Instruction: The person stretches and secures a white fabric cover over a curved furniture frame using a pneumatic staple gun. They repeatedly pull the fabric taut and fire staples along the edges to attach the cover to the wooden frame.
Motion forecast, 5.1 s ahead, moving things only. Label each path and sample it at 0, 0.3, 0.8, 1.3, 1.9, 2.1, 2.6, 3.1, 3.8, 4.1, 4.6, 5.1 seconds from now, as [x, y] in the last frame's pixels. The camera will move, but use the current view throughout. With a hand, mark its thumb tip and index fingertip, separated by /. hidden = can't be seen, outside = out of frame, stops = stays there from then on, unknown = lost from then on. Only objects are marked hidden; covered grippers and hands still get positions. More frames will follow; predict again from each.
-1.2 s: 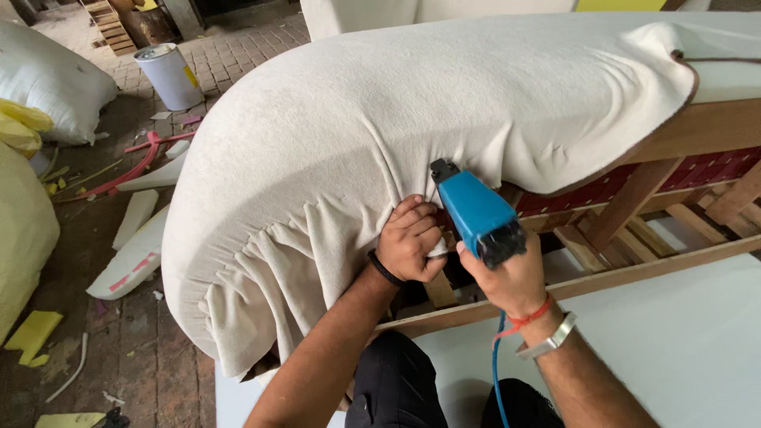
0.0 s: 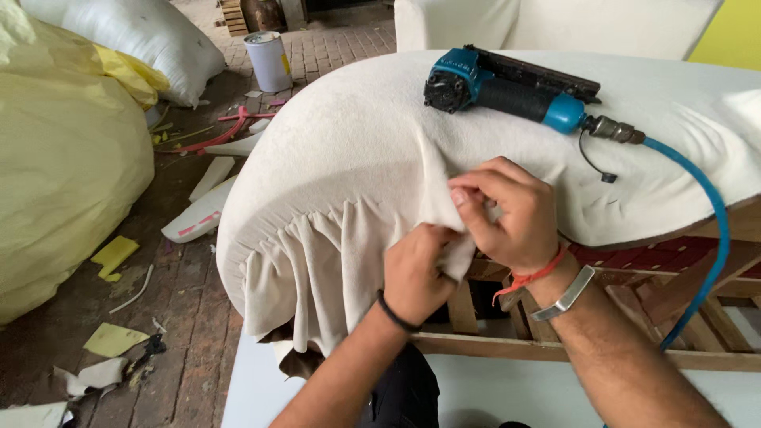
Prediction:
blue pneumatic staple gun: [505, 90] [505, 90] [505, 90] [505, 90] [505, 90] [505, 90] [505, 90] [505, 90] [495, 246] [453, 253] [460, 259] [509, 262]
white fabric cover: [428, 172] [428, 172] [429, 172] [430, 170] [423, 167] [421, 169] [428, 163] [432, 159] [449, 163] stops
left hand: [454, 250]/[454, 229] [469, 261]/[467, 244] [433, 248]/[427, 245] [441, 296]/[431, 292] [388, 134]/[380, 106] [425, 159]/[414, 104] [416, 240]/[459, 212] [438, 249]/[458, 235] [454, 254]/[471, 237] [452, 265]/[457, 253] [452, 264]/[461, 250] [442, 254]/[464, 238]
right hand: [460, 183]/[460, 181] [436, 206]/[470, 224] [461, 257]/[448, 279] [432, 215]/[435, 213] [433, 232]/[441, 211] [431, 237]/[437, 219] [439, 242]/[439, 224] [505, 268]/[495, 268] [490, 276]/[492, 248] [475, 288]/[479, 250] [472, 289]/[480, 256] [483, 291]/[494, 285]

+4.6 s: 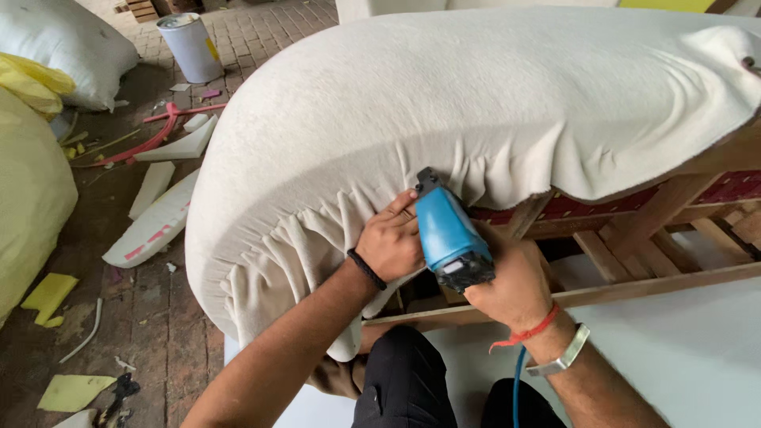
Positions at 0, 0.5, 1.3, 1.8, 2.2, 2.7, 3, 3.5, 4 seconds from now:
blue pneumatic staple gun: [451, 234] [503, 229] [623, 245] [634, 208] [617, 207] [621, 230] [587, 234] [537, 228] [560, 222]
white fabric cover: [414, 140] [409, 140] [404, 146] [389, 147] [388, 146] [369, 153] [375, 157] [384, 152] [400, 149]
left hand: [430, 239]/[436, 224] [420, 231]/[439, 211] [519, 264]/[507, 256] [480, 183]/[474, 194] [498, 197]/[490, 203] [475, 210]/[459, 198] [479, 209]/[463, 194] [478, 207]/[481, 191] [467, 212]/[464, 221]
right hand: [456, 260]/[459, 226] [468, 260]/[477, 252] [555, 272]/[564, 264] [554, 243]/[559, 207] [544, 244]/[547, 209] [548, 265]/[549, 226] [525, 264]/[530, 234] [494, 263]/[506, 269] [508, 259]/[512, 235]

